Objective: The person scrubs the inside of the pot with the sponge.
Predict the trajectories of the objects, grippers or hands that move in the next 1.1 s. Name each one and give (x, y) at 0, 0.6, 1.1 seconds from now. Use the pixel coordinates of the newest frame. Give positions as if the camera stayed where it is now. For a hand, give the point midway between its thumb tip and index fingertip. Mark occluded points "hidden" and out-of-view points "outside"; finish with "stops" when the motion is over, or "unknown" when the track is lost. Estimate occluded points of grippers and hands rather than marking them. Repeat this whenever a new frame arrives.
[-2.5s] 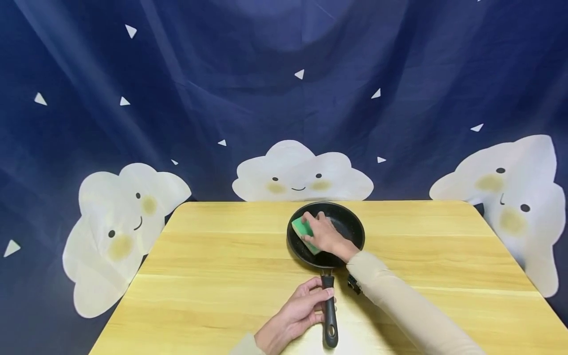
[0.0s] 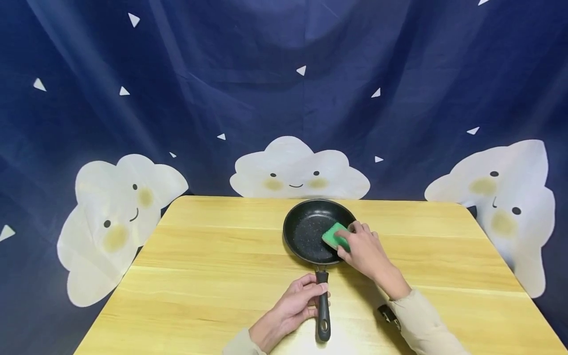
green sponge: (337, 238) (358, 234) (379, 232)
right hand: (337, 241) (354, 236) (376, 233)

